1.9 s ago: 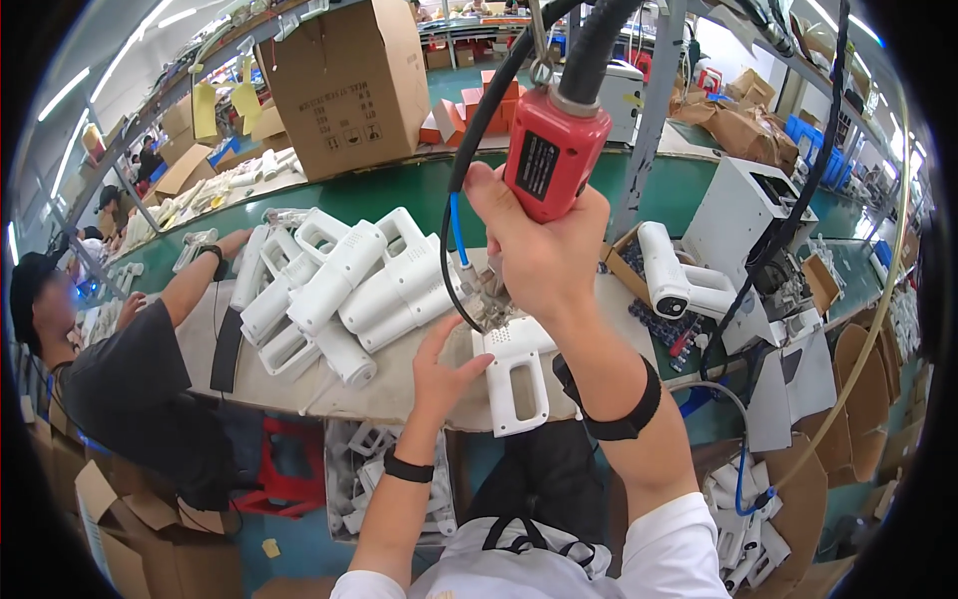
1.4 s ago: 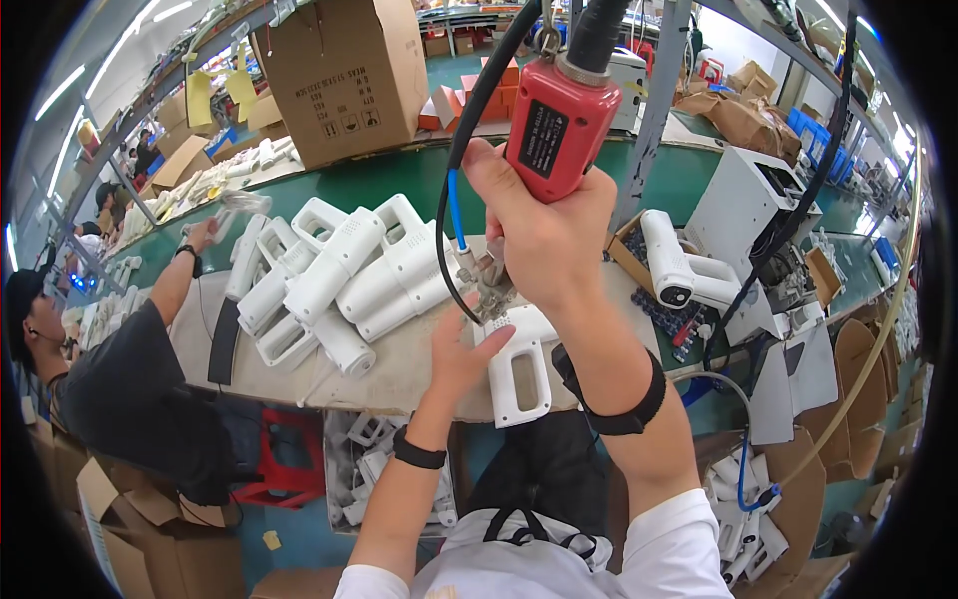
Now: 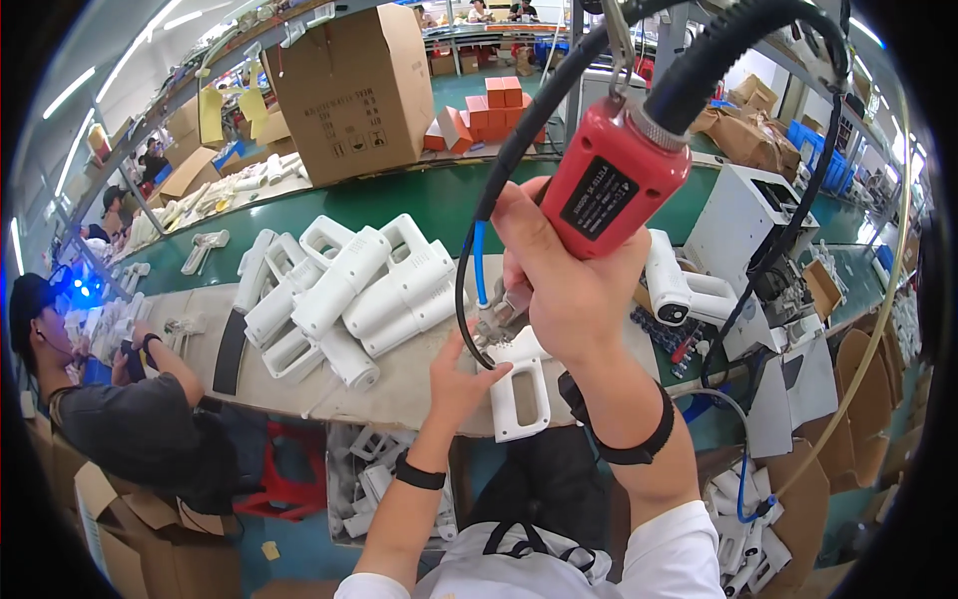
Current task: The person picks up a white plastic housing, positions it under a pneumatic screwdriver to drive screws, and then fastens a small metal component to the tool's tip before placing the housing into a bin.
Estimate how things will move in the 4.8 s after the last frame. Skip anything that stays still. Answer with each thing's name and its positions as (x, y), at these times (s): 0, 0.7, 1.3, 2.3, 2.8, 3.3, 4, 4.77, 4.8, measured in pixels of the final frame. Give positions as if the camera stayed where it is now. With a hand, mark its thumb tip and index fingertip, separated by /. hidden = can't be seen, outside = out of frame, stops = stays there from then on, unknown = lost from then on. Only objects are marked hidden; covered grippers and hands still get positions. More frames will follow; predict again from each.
red pneumatic screwdriver: (594, 207) (558, 202) (571, 195) (630, 196) (611, 187) (605, 190) (613, 200) (674, 206) (675, 204)
white plastic housing: (340, 277) (340, 277) (340, 277) (299, 369) (372, 519) (364, 470) hidden hidden hidden
white plastic housing: (397, 283) (397, 283) (397, 283) (397, 283) (397, 283) (397, 283) (379, 289) (360, 494) (363, 506)
left hand: (505, 367)/(477, 330) (494, 369)/(467, 333) (494, 378)/(463, 340) (291, 445)/(258, 406) (358, 567)/(344, 541) (375, 509)/(354, 491) (386, 337)/(363, 287) (343, 556)/(324, 518) (348, 562)/(331, 527)
right hand: (497, 196)/(510, 201) (477, 194)/(491, 206) (497, 179)/(510, 192) (568, 174)/(568, 187) (546, 171)/(547, 189) (547, 178)/(546, 184) (562, 185)/(559, 191) (635, 188)/(629, 190) (628, 187)/(622, 190)

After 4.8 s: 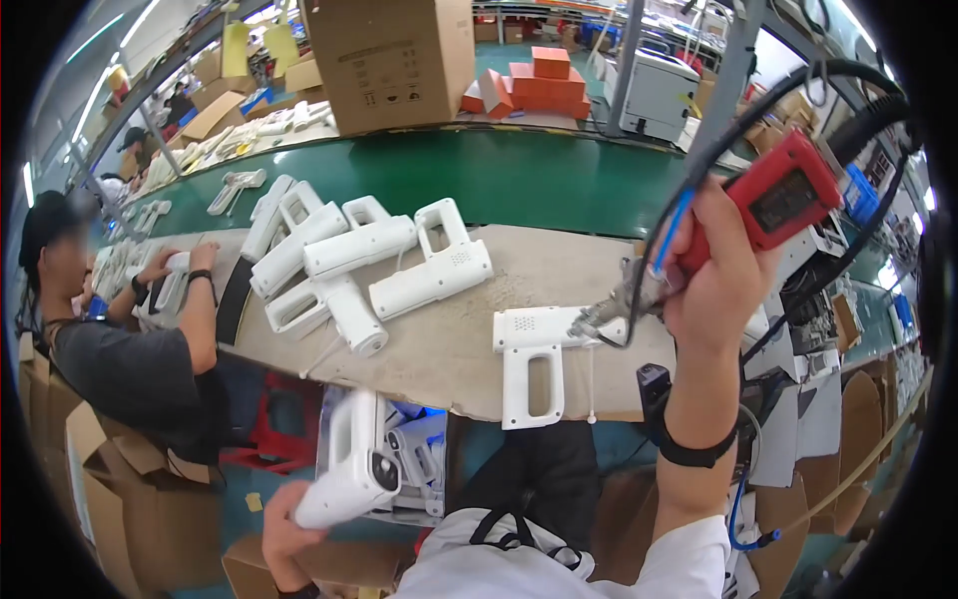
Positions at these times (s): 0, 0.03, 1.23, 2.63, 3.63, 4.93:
red pneumatic screwdriver: (751, 213) (752, 210) (698, 206) (727, 221) (653, 226) (666, 268)
white plastic housing: (352, 472) (353, 482) (373, 482) hidden hidden hidden
white plastic housing: (433, 274) (433, 274) (433, 274) (427, 369) (375, 451) hidden
left hand: (326, 529)/(311, 488) (331, 534)/(317, 496) (373, 436)/(362, 419) (392, 434)/(370, 383) (386, 474)/(375, 456) (536, 401)/(539, 378)
right hand: (713, 184)/(703, 184) (705, 180)/(696, 183) (636, 181)/(635, 187) (669, 196)/(671, 194) (635, 208)/(635, 184) (609, 276)/(629, 234)

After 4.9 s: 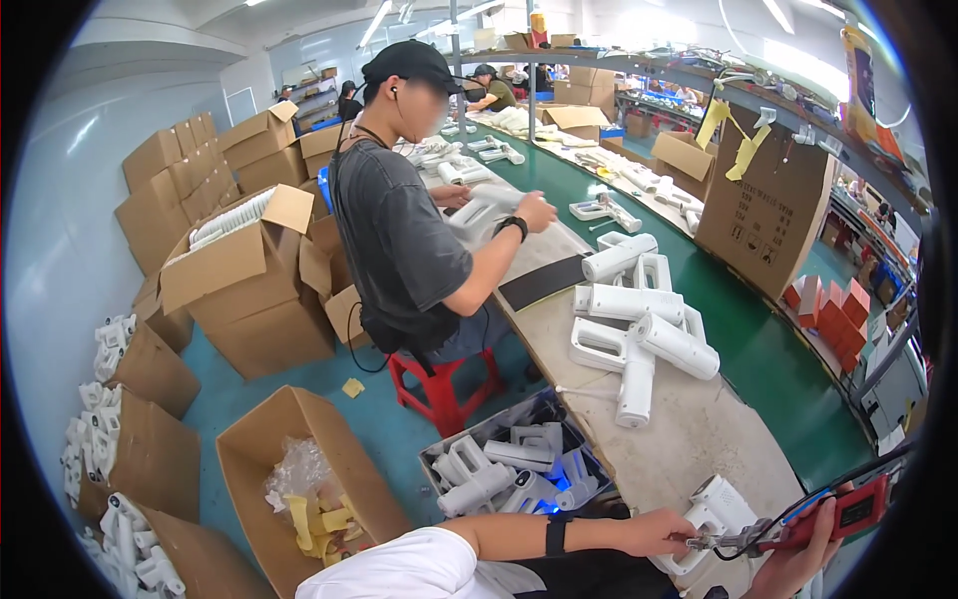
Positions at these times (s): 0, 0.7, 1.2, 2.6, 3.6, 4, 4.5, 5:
red pneumatic screwdriver: (838, 517) (844, 524) (837, 533) (856, 508) (850, 463) stops
left hand: (679, 551)/(695, 538) (679, 546)/(698, 534) (676, 545)/(692, 535) (658, 541)/(672, 525) (648, 525)/(662, 516) (654, 544)/(669, 525) (674, 570)/(708, 544) (675, 429)/(687, 398)
right hand: (830, 496)/(849, 481) (836, 503)/(868, 486) (840, 514)/(861, 491) (853, 487)/(859, 466) (670, 549)/(707, 531) (658, 573)/(680, 558) outside unknown

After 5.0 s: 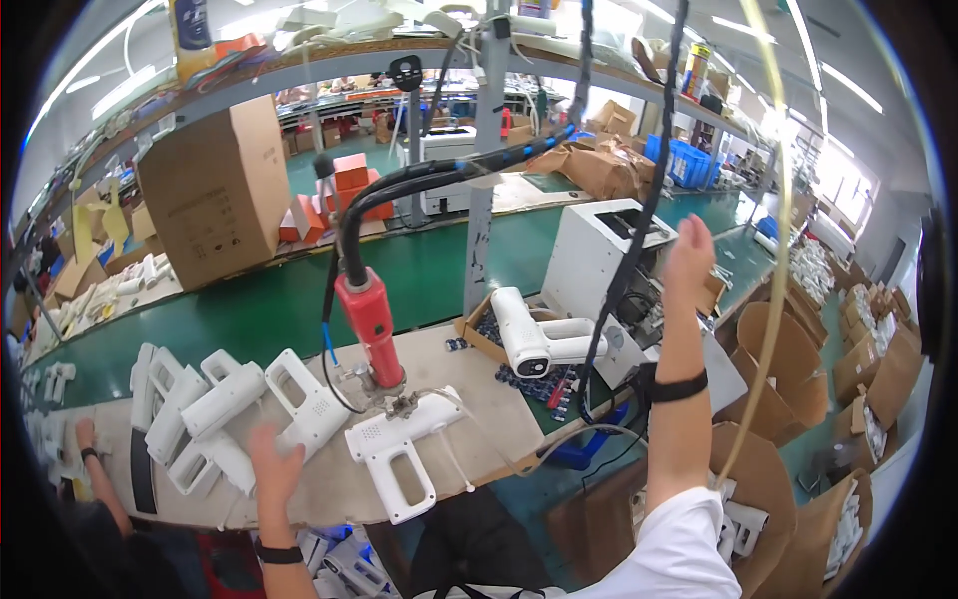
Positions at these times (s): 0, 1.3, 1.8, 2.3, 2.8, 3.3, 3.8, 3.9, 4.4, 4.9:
red pneumatic screwdriver: (371, 326) (371, 326) (371, 326) (371, 326) (371, 326) (371, 326) (371, 322) (360, 326) (377, 395) (375, 437)
white plastic housing: (400, 443) (400, 443) (400, 443) (400, 443) (400, 443) (356, 442) (326, 421) stops
white plastic housing: (310, 418) (316, 597) outside outside hidden hidden hidden hidden hidden hidden
translucent screw feed tube: (486, 431) (486, 431) (486, 431) (486, 431) (486, 431) (486, 431) (420, 390) (424, 400) (428, 460) (427, 510)
left hand: (293, 445)/(270, 420) outside (343, 580)/(325, 571) (389, 574)/(378, 572) (354, 518)/(331, 497) (359, 472)/(313, 436) (413, 437)/(374, 398) (413, 424)/(382, 395) (406, 471)/(394, 462) (415, 522)/(404, 508)
right hand: (685, 222)/(691, 220) (484, 529)/(472, 515) (436, 543)/(436, 538) (433, 539)/(434, 536) (489, 459)/(492, 450) (459, 482)/(466, 448) (433, 398)/(437, 386) (433, 405)/(435, 399) (448, 477)/(441, 462) (441, 518)/(438, 508)

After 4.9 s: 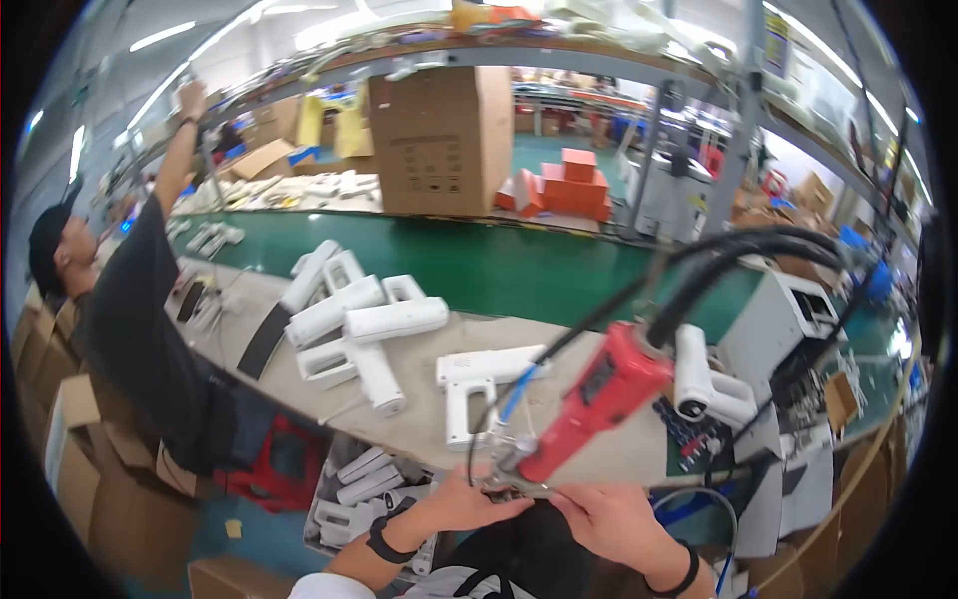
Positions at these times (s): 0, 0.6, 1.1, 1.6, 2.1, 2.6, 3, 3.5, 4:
red pneumatic screwdriver: (602, 397) (443, 325) (494, 344) (502, 353) (490, 347) (512, 339) (520, 377) (525, 368) (510, 405)
translucent screw feed tube: (551, 491) (644, 469) (659, 485) (658, 498) (658, 489) hidden hidden hidden hidden
left hand: (524, 499)/(520, 482) (450, 454)/(444, 446) (476, 465)/(474, 457) (472, 465)/(469, 456) (471, 471)/(467, 458) (498, 479)/(500, 458) (500, 490)/(510, 462) (501, 496)/(516, 454) (492, 515)/(506, 489)
right hand: (558, 504)/(559, 495) (653, 423)/(648, 406) (615, 462)/(620, 444) (604, 471)/(610, 450) (596, 483)/(606, 459) (517, 486)/(531, 461) (503, 478)/(503, 463) (504, 480)/(506, 470) (504, 498)/(504, 487)

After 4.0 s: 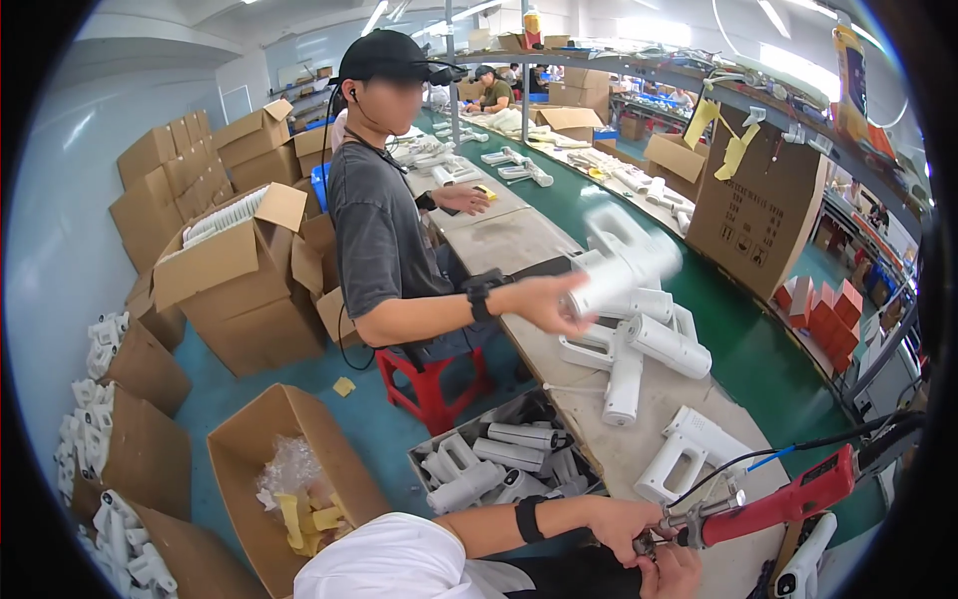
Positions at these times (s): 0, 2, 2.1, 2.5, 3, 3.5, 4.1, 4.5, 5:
red pneumatic screwdriver: (790, 497) (757, 475) (760, 474) (733, 439) (729, 431) (737, 447) (751, 449) (751, 442) (738, 421)
small metal fitting: hidden (657, 548) (660, 549) (661, 553) (654, 545) (659, 547) (664, 543) (721, 551) (715, 557)
left hand: (628, 566)/(654, 552) (641, 563)/(692, 521) (642, 563)/(693, 521) (644, 560)/(693, 517) (639, 560)/(693, 517) (648, 561)/(696, 520) (656, 564)/(704, 522) (655, 558)/(702, 519) (626, 556)/(693, 537)
right hand: (647, 558)/(653, 550) (650, 559)/(667, 543) (653, 558)/(669, 543) (657, 554)/(670, 544) (649, 560)/(663, 552) (655, 560)/(665, 548) (670, 558)/(674, 556) (718, 558)/(725, 549) (709, 566)/(722, 554)

